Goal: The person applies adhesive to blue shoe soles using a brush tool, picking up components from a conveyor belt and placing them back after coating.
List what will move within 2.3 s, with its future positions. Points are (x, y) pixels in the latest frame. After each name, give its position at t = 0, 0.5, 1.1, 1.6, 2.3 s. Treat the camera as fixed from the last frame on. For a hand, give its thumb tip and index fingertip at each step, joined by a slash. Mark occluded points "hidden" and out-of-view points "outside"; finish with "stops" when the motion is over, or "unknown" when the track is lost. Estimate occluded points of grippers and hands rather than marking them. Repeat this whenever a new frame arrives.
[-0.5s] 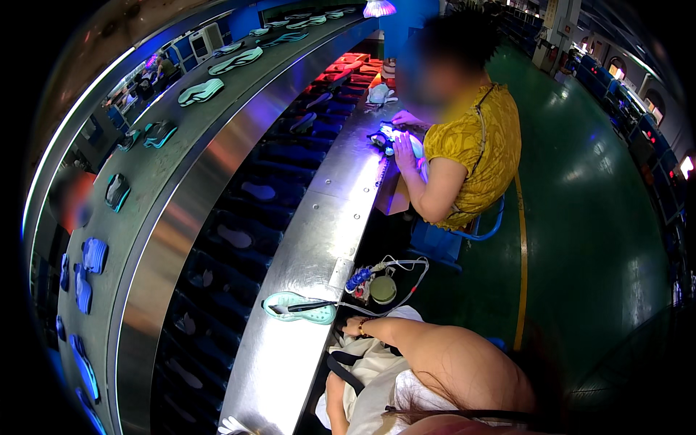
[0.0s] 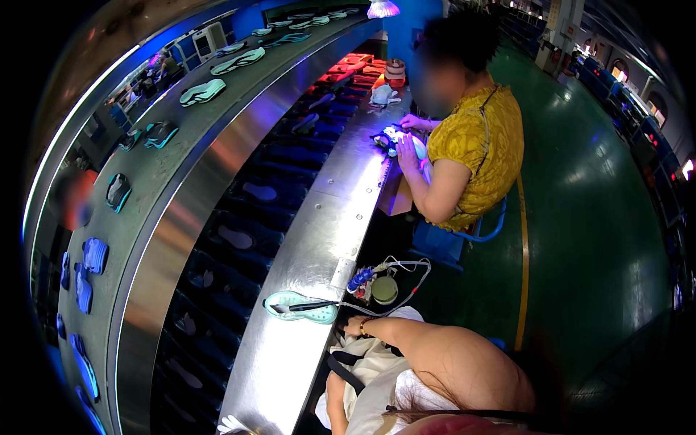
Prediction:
right hand: (342, 328)/(350, 325) (341, 324)/(351, 323) (338, 342)/(339, 330) (343, 339)/(333, 337) (346, 329)/(341, 326)

